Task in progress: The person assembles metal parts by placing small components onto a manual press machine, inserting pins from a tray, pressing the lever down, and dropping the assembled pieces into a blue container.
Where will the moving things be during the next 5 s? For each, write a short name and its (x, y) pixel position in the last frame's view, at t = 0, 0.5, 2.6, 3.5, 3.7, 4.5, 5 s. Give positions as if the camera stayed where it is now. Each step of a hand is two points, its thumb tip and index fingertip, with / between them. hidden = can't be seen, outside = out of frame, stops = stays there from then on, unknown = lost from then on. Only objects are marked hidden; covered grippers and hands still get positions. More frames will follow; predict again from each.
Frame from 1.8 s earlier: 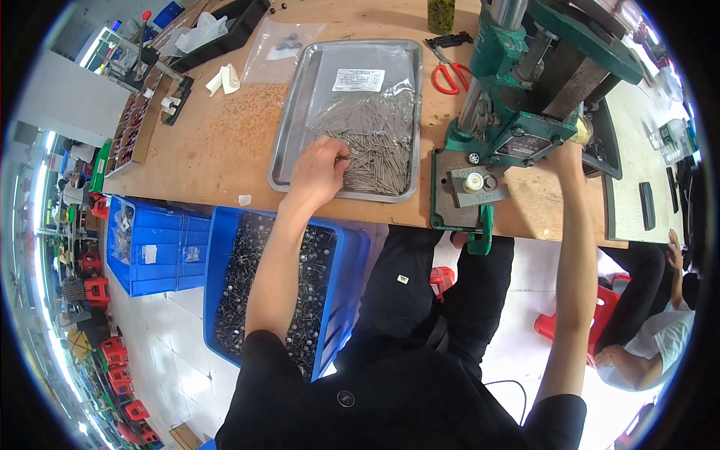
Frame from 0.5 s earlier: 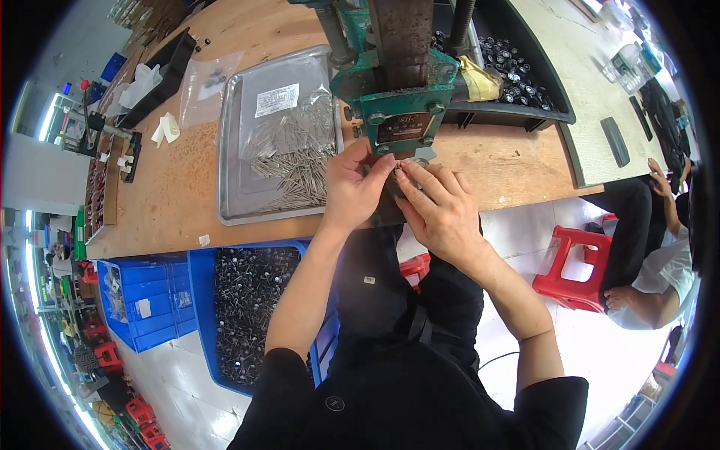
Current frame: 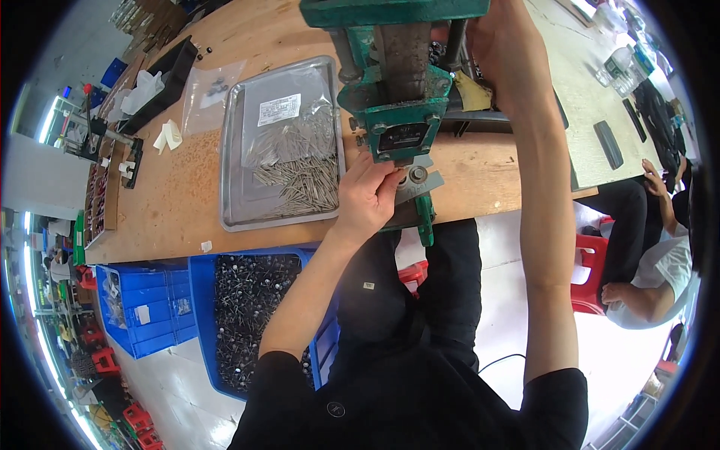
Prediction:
thin metal pin: hidden hidden hidden (261, 186) (261, 184) (389, 168) (389, 170)
left hand: (397, 170)/(394, 170) (391, 173)/(387, 172) (316, 223)/(311, 224) (254, 194)/(255, 189) (254, 188)/(251, 186) (384, 168)/(383, 163) (387, 169)/(392, 157)

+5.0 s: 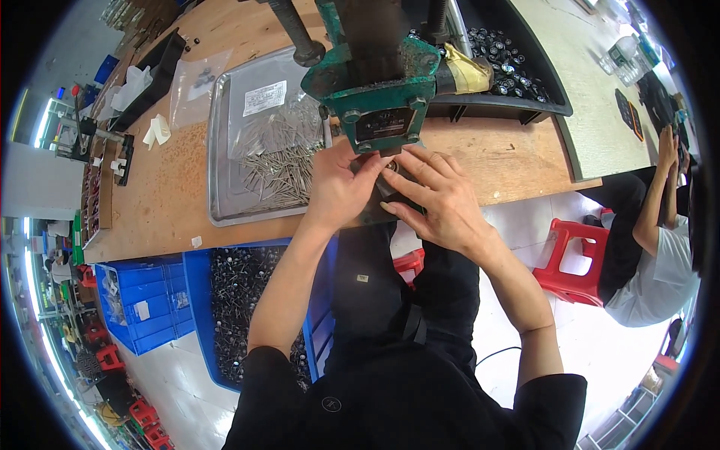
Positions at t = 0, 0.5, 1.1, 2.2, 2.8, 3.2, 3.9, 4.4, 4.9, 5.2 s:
steel press lever with red knob: (457, 25) (462, 26) (518, 204) hidden hidden hidden (465, 31) (465, 31) outside (514, 187)
thin metal pin: hidden hidden hidden hidden hidden (275, 163) (387, 157) hidden hidden hidden
left hand: (385, 157)/(390, 144) (393, 162)/(390, 160) (396, 162)/(393, 152) (234, 245)/(231, 242) (254, 183)/(254, 182) (277, 171)/(275, 165) (383, 158)/(386, 146) (394, 160)/(393, 156) (391, 160)/(387, 157) (397, 163)/(389, 158)

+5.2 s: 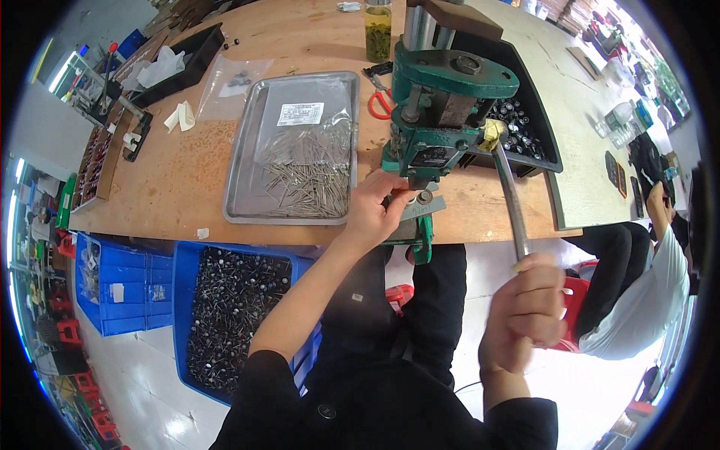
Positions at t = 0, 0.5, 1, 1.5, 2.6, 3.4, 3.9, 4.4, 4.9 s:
steel press lever with red knob: (513, 211) (504, 73) hidden hidden hidden (501, 76) (510, 215) (490, 89) hidden
left hand: (412, 194)/(406, 189) (372, 206)/(368, 203) (239, 253)/(236, 252) (268, 199)/(271, 195) (403, 186)/(398, 184) (407, 190)/(403, 188) (411, 192)/(404, 189) (352, 214)/(348, 213) (249, 227)/(247, 222)
right hand: (522, 334)/(513, 323) outside (424, 80)/(424, 76) (448, 95)/(445, 93) (406, 206)/(409, 194) outside (512, 309)/(520, 309) outside (432, 100)/(443, 105)

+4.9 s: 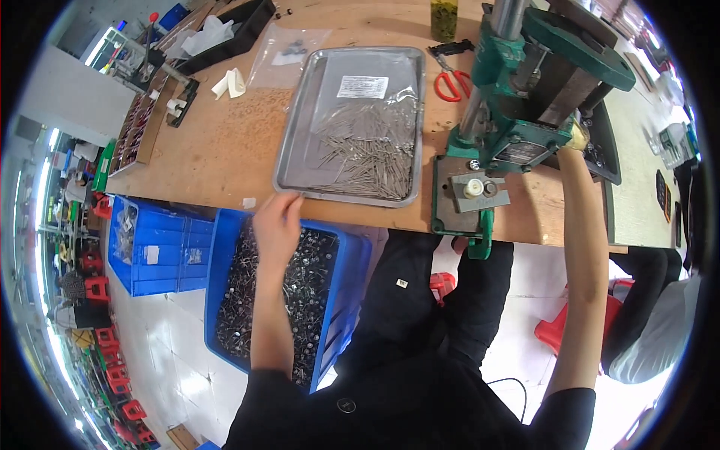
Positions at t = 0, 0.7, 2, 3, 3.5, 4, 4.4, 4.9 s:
steel press lever with red knob: hidden hidden hidden (641, 186) (604, 201) (530, 77) hidden hidden
thin metal pin: hidden (324, 149) (466, 178) hidden hidden hidden hidden hidden
left hand: (295, 202)/(294, 197) (323, 156)/(322, 152) (464, 175)/(465, 168) (458, 180)/(456, 174) (470, 184)/(467, 178) (292, 242)/(287, 247) (315, 171)/(314, 166) (310, 160)/(312, 154)
right hand: (497, 88)/(506, 94) (522, 96)/(524, 95) (465, 194)/(470, 181) unknown

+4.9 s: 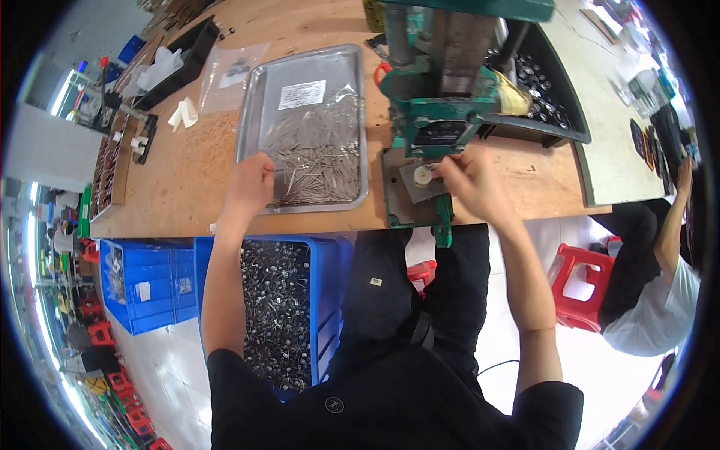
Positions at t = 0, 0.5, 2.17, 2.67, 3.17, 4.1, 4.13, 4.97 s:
steel press lever with red knob: hidden hidden (537, 204) (507, 30) (524, 60) stops
thin metal pin: (277, 171) (416, 164) hidden hidden hidden hidden hidden hidden
thin metal pin: hidden hidden hidden hidden hidden (319, 165) (332, 163) (423, 168)
left hand: (270, 173)/(272, 167) (408, 163)/(403, 158) (430, 174)/(422, 167) (352, 207)/(346, 208) (261, 220)/(258, 221) (317, 170)/(314, 163) (330, 169)/(326, 162) (421, 167)/(422, 160)
right hand: (440, 160)/(436, 161) (430, 178)/(428, 168) (529, 344)/(537, 329) outside (464, 81)/(462, 77) (437, 166)/(437, 154) (427, 182)/(431, 169) (423, 182)/(428, 175)

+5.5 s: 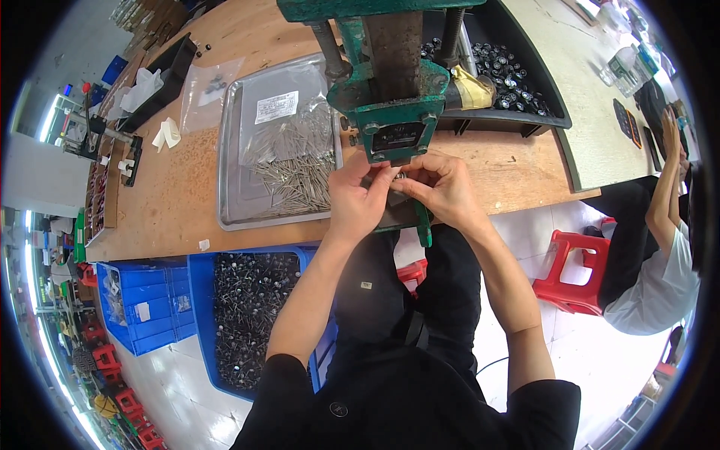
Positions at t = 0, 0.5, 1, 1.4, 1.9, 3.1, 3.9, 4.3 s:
steel press lever with red knob: (466, 47) (471, 42) (511, 188) (479, 50) stops
left hand: (394, 168)/(393, 163) (401, 171)/(398, 171) (402, 174)/(394, 170) (391, 177)/(384, 173) (235, 266)/(232, 267) (263, 202)/(266, 200) (395, 169)/(397, 157) (394, 171)/(399, 160)
right hand: (399, 188)/(401, 173) outside (527, 356)/(518, 338) outside (446, 97)/(437, 78) (400, 180)/(402, 170) (396, 186)/(401, 170) (396, 187)/(400, 170)

